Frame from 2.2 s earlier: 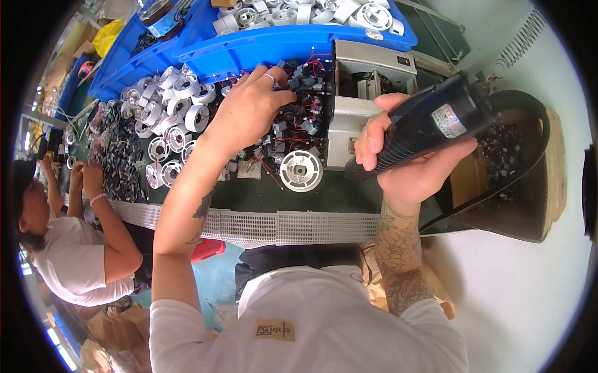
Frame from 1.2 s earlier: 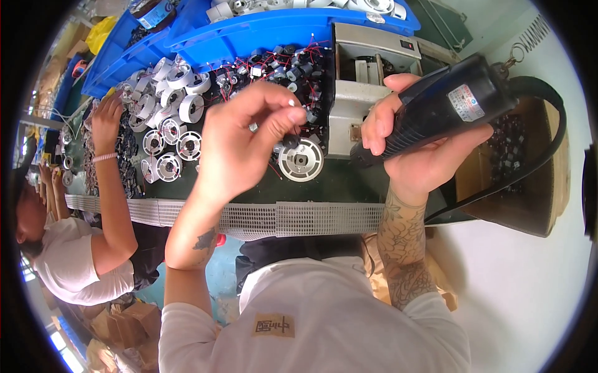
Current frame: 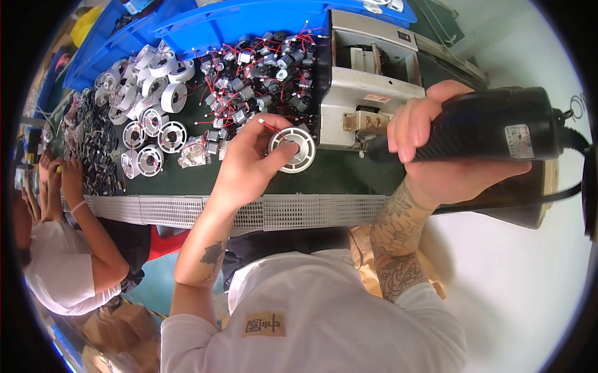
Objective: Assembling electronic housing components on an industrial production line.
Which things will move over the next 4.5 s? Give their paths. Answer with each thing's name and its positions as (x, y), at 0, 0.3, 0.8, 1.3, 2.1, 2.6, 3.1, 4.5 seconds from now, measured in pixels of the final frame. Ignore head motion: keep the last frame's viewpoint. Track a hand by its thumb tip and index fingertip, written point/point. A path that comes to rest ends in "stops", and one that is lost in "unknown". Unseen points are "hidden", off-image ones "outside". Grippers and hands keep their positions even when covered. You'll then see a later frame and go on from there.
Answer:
black electric screwdriver: (477, 129) (466, 128) (416, 95) (412, 91) (414, 104) (425, 103) (445, 112) (450, 112)
white round plastic housing: hidden hidden hidden hidden hidden outside (291, 148) (292, 149)
left hand: (293, 147)/(287, 129) (295, 147)/(293, 129) (297, 146)/(295, 128) (293, 148)/(291, 130) outside outside (303, 167)/(284, 123) (289, 128)/(287, 123)
right hand: (530, 185)/(442, 79) (555, 195)/(405, 25) (534, 170)/(314, 46) (514, 142)/(328, 32) (472, 124)/(360, 79) (478, 129)/(366, 78) (499, 146)/(385, 77) (501, 144)/(402, 77)

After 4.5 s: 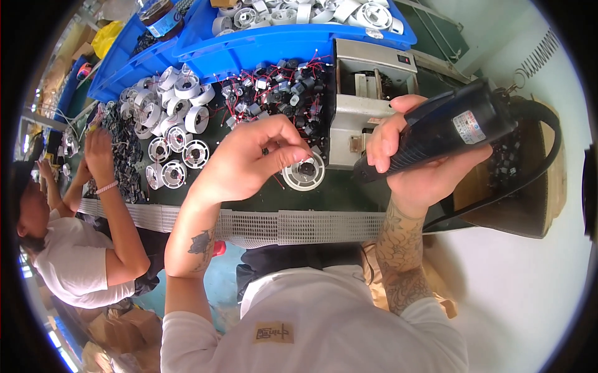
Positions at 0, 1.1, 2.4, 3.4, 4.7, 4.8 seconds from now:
black electric screwdriver: (442, 130) (463, 144) (428, 137) (415, 130) (432, 131) (432, 132)
left hand: (299, 150)/(298, 146) (303, 167)/(308, 149) (307, 173)/(290, 135) (238, 33)/(226, 25) (265, 98)/(269, 89) (262, 95)/(264, 88)
right hand: (495, 156)/(395, 101) (526, 180)/(420, 103) (511, 181)/(374, 81) (465, 147)/(371, 105) (484, 153)/(384, 103) (484, 155)/(384, 104)

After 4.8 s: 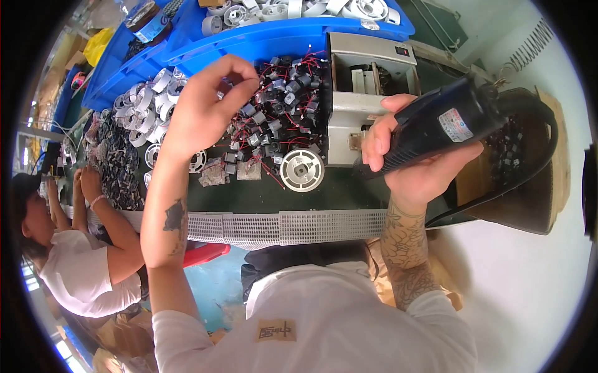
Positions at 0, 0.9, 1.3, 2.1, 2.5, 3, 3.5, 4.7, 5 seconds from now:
black electric screwdriver: (435, 128) (433, 127) (435, 126) (474, 135) (477, 137) (477, 150) (464, 142) (425, 132) (448, 136)
white round plastic housing: (302, 171) (302, 171) (302, 171) (302, 171) (302, 170) (303, 169) (302, 169) (298, 171) (215, 123)
small motor with red wires: hidden hidden (253, 88) (303, 166) (301, 167) (303, 168) (303, 167) hidden hidden
left hand: (255, 95)/(257, 87) (279, 125)/(289, 109) (277, 98)/(275, 87) (307, 160)/(301, 152) (297, 162)/(288, 147) (303, 166)/(304, 147) (304, 165)/(306, 148) (300, 165)/(299, 150) (203, 117)/(200, 113)
right hand: (489, 151)/(383, 99) (486, 149)/(385, 99) (490, 149)/(387, 97) (528, 180)/(440, 90) (528, 195)/(446, 86) (532, 208)/(450, 92) (532, 196)/(423, 105) (522, 173)/(354, 77) (520, 176)/(420, 94)

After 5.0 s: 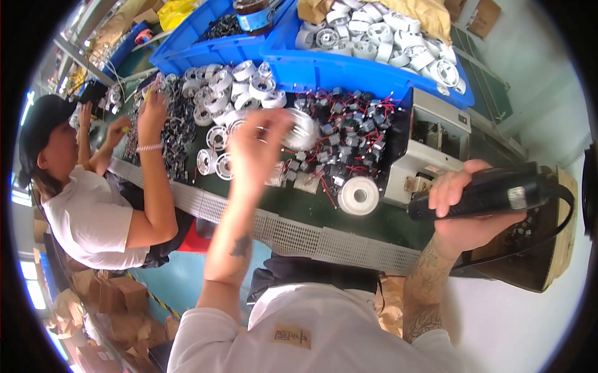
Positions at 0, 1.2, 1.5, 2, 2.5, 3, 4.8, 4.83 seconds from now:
black electric screwdriver: (484, 193) (477, 190) (471, 188) (476, 187) (479, 191) (507, 204) (459, 165) (458, 164)
small motor with red wires: hidden hidden hidden (335, 151) (348, 188) (356, 193) stops
left hand: (286, 121)/(282, 116) (362, 188)/(363, 172) (355, 141)/(352, 131) (345, 154)/(341, 151) (351, 187)/(343, 188) (351, 191)/(343, 193) (360, 195)/(357, 178) (360, 194)/(356, 177)
right hand: (528, 231)/(473, 158) (509, 216)/(444, 163) (505, 212)/(437, 162) (508, 214)/(440, 162) (511, 213)/(447, 162) (533, 246)/(490, 162) (519, 203)/(415, 123) (520, 201)/(415, 122)

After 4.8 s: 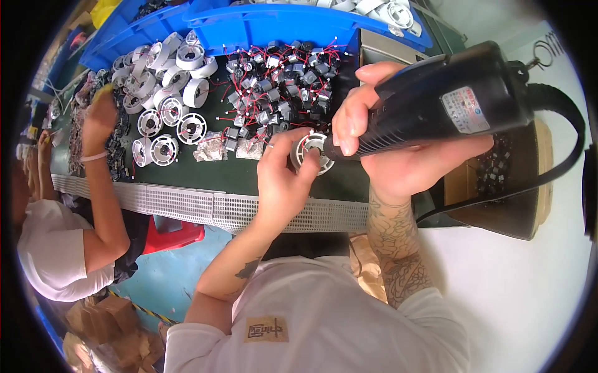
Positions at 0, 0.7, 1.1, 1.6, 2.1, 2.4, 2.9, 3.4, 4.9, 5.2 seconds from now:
black electric screwdriver: (433, 104) (447, 133) (425, 121) (457, 137) (445, 133) (444, 129) (445, 130) (444, 128) (480, 143) (491, 147)
white round plastic housing: (313, 154) (211, 88) (159, 59) stops
small motor with red wires: hidden hidden hidden hidden hidden hidden (261, 70) (241, 38) (309, 151) (309, 154)
left hand: (313, 154)/(307, 136) (159, 22)/(150, 17) (326, 1)/outside (317, 169)/(325, 116) (258, 92)/(253, 80) (268, 100)/(254, 87) (259, 77)/(252, 60) (246, 44)/(237, 29) (303, 149)/(303, 140) (301, 149)/(304, 126)
right hand: (508, 148)/(372, 56) (487, 158)/(406, 101) (472, 144)/(380, 96) (494, 163)/(414, 98) (487, 157)/(404, 98) (486, 156)/(403, 97) (487, 155)/(402, 99) (487, 156)/(406, 97) (519, 192)/(457, 99) (530, 198)/(462, 95)

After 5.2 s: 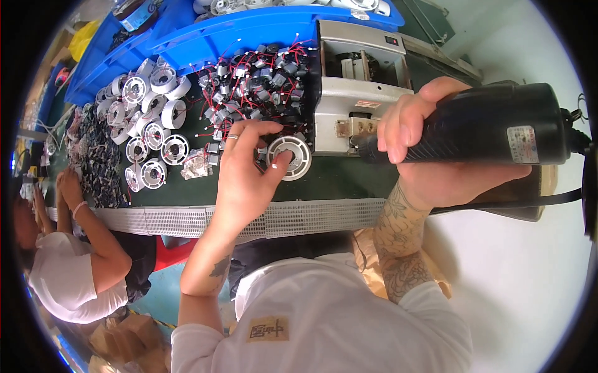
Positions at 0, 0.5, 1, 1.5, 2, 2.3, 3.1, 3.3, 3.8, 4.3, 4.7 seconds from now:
black electric screwdriver: (475, 127) (463, 119) (439, 102) (400, 95) (417, 100) (442, 125) (405, 114) (430, 122) (434, 122) (433, 124) (423, 114)
white round plastic housing: (289, 158) (290, 158) (292, 159) (296, 160) (287, 158) (233, 124) hidden hidden hidden hidden hidden
white round plastic housing: hidden hidden hidden hidden hidden hidden hidden (233, 7) (290, 154) stops
left hand: (279, 154)/(277, 131) (289, 154)/(288, 137) (292, 154)/(292, 137) (295, 156)/(294, 139) (286, 160)/(266, 131) (246, 144)/(212, 105) (248, 12)/outside (254, 6)/outside (294, 181)/(277, 145) (246, 126)/(230, 114) (222, 57)/(216, 56)
right hand: (530, 180)/(427, 70) (518, 170)/(429, 69) (524, 155)/(350, 38) (498, 134)/(313, 68) (493, 137)/(332, 54) (512, 160)/(412, 78) (458, 130)/(358, 90) (481, 147)/(382, 93) (488, 151)/(381, 85) (487, 151)/(386, 91) (477, 135)/(378, 85)

